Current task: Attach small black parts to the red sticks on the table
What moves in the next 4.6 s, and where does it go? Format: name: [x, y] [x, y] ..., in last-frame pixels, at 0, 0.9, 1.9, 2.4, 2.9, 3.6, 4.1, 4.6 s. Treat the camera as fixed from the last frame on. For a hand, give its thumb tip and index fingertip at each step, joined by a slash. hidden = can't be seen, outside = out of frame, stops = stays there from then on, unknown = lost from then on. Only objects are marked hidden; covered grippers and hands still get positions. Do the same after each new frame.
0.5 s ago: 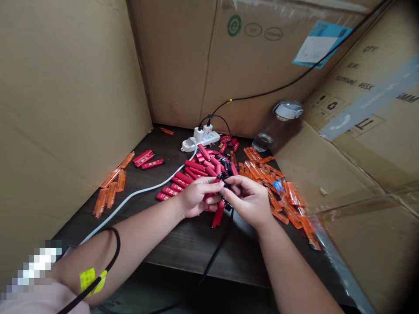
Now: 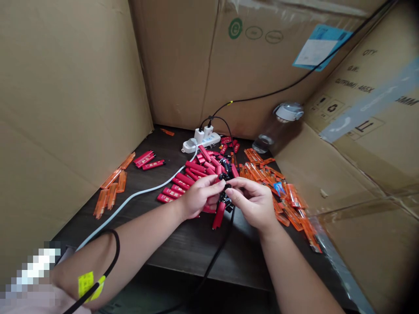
red stick: [215, 183] [217, 186] [221, 185] [220, 185] [217, 184] [210, 190] [209, 193] [209, 196]
small black part: [227, 186] [229, 180] [229, 179] [228, 180] [225, 179] [218, 178] [221, 184] [220, 184]
left hand: [225, 183]/[224, 189] [228, 188]/[232, 186] [231, 188]/[234, 188] [230, 188]/[229, 194] [227, 187]/[231, 186] [222, 182]/[218, 193] [219, 178]/[214, 198] [219, 179]/[216, 202]
right hand: [227, 190]/[226, 184] [231, 185]/[229, 180] [231, 184]/[230, 180] [229, 183]/[229, 183] [226, 186]/[223, 182] [243, 176]/[237, 172] [240, 177]/[233, 175] [233, 182]/[234, 174]

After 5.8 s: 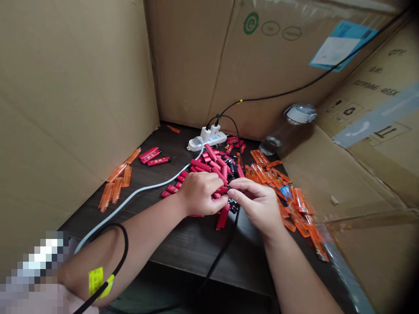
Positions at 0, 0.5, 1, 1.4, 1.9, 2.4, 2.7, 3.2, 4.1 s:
red stick: [221, 190] [219, 185] [218, 184] [198, 164] [194, 166] [190, 169] [198, 171] [199, 170] hidden
small black part: [228, 187] [225, 183] [224, 182] [203, 159] [204, 159] [205, 158] [206, 158] [207, 159] hidden
left hand: [226, 195]/[217, 194] [223, 189]/[215, 190] [222, 188]/[214, 190] [206, 165]/[197, 173] [193, 158]/[186, 167] [199, 157]/[196, 167] [202, 161]/[208, 164] [202, 161]/[209, 169] [177, 156]/[175, 160]
right hand: [229, 192]/[229, 188] [228, 191]/[223, 181] [226, 192]/[222, 182] [240, 176]/[238, 172] [239, 175]/[235, 172] [238, 176]/[234, 174] [236, 177]/[232, 175] stops

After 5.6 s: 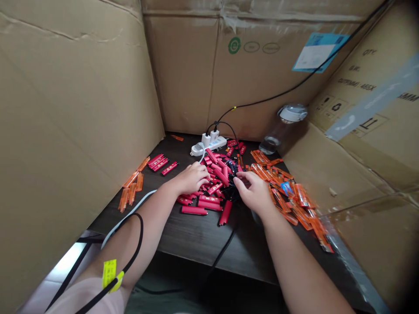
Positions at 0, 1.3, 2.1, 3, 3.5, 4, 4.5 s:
red stick: hidden [201, 162] [203, 167] [213, 176] [216, 180] [221, 179] [223, 178]
small black part: hidden hidden hidden [227, 176] [229, 176] [237, 175] [234, 175]
left hand: [208, 180]/[208, 182] [208, 158]/[207, 165] [215, 165]/[213, 168] [227, 177]/[223, 178] [230, 182]/[228, 179] [223, 180]/[228, 170] [224, 181]/[229, 174]
right hand: [236, 178]/[235, 177] [236, 197]/[232, 198] [235, 195]/[236, 200] [227, 180]/[227, 178] [232, 178]/[231, 177] [242, 173]/[240, 172] [238, 174]/[237, 174]

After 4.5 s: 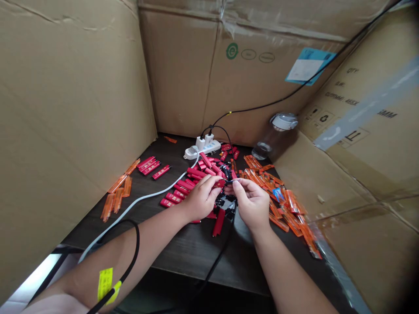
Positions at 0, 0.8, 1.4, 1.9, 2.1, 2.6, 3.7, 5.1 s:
red stick: [218, 184] [217, 187] [219, 189] [218, 191] [219, 191] [219, 191] [222, 189] [203, 173]
left hand: [218, 188]/[224, 180] [223, 190]/[227, 182] [227, 193]/[231, 185] [225, 193]/[233, 187] [225, 193]/[236, 187] [225, 195]/[235, 188] [228, 194]/[235, 190] [213, 174]/[215, 171]
right hand: [234, 181]/[233, 181] [229, 188]/[227, 187] [231, 192]/[228, 191] [231, 191]/[228, 194] [231, 191]/[229, 195] [231, 191]/[229, 195] [232, 188]/[232, 189] [245, 205]/[245, 206]

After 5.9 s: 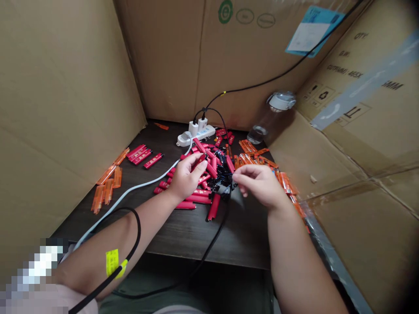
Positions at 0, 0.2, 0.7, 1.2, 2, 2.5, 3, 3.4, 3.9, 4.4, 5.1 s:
red stick: [198, 162] [198, 161] [198, 162] [198, 162] [199, 163] [199, 163] [199, 164] [200, 164] [207, 171] [211, 172] [211, 175]
small black part: hidden hidden hidden hidden hidden hidden hidden hidden [235, 168] [221, 168] [222, 171]
left hand: [208, 162]/[210, 158] [207, 161]/[210, 158] [207, 161]/[209, 158] [208, 162]/[210, 158] [208, 162]/[211, 160] [207, 163]/[210, 158] [207, 163]/[210, 159] [208, 164]/[210, 159] [216, 171]/[216, 167] [221, 176]/[220, 170] [219, 176]/[223, 169]
right hand: [235, 179]/[238, 181] [254, 161]/[255, 162] [238, 184]/[237, 182] [239, 172]/[244, 175] [244, 165]/[245, 163] [232, 174]/[235, 177] [228, 184]/[228, 187] [229, 186]/[237, 192] [234, 167]/[236, 171] [221, 174]/[219, 170] [223, 176]/[220, 174]

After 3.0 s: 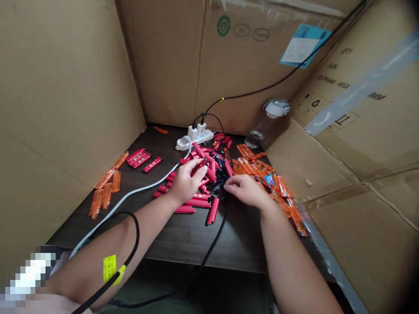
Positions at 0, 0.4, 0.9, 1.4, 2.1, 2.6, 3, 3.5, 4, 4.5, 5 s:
red stick: [198, 167] [199, 168] [206, 174] [210, 176] [210, 178] [203, 177] [198, 173] [201, 175] [201, 180] [203, 182] [204, 183]
small black part: hidden hidden [234, 172] [220, 172] [221, 175] hidden hidden hidden [207, 169] [211, 173] [214, 176]
left hand: [207, 167]/[209, 163] [207, 168]/[209, 163] [215, 175]/[215, 171] [220, 179]/[219, 173] [218, 180]/[222, 173] [217, 176]/[207, 185] [209, 173]/[197, 183] [211, 169]/[202, 183] [206, 162]/[208, 180] [208, 164]/[212, 185] [211, 167]/[213, 186]
right hand: [227, 187]/[227, 191] [227, 190]/[236, 195] [233, 171]/[234, 174] [221, 178]/[218, 174] [222, 180]/[219, 178] [219, 180]/[213, 178] [218, 179]/[215, 178] [233, 175]/[224, 168] [227, 169]/[224, 171] [224, 173]/[220, 170] [218, 181]/[216, 176]

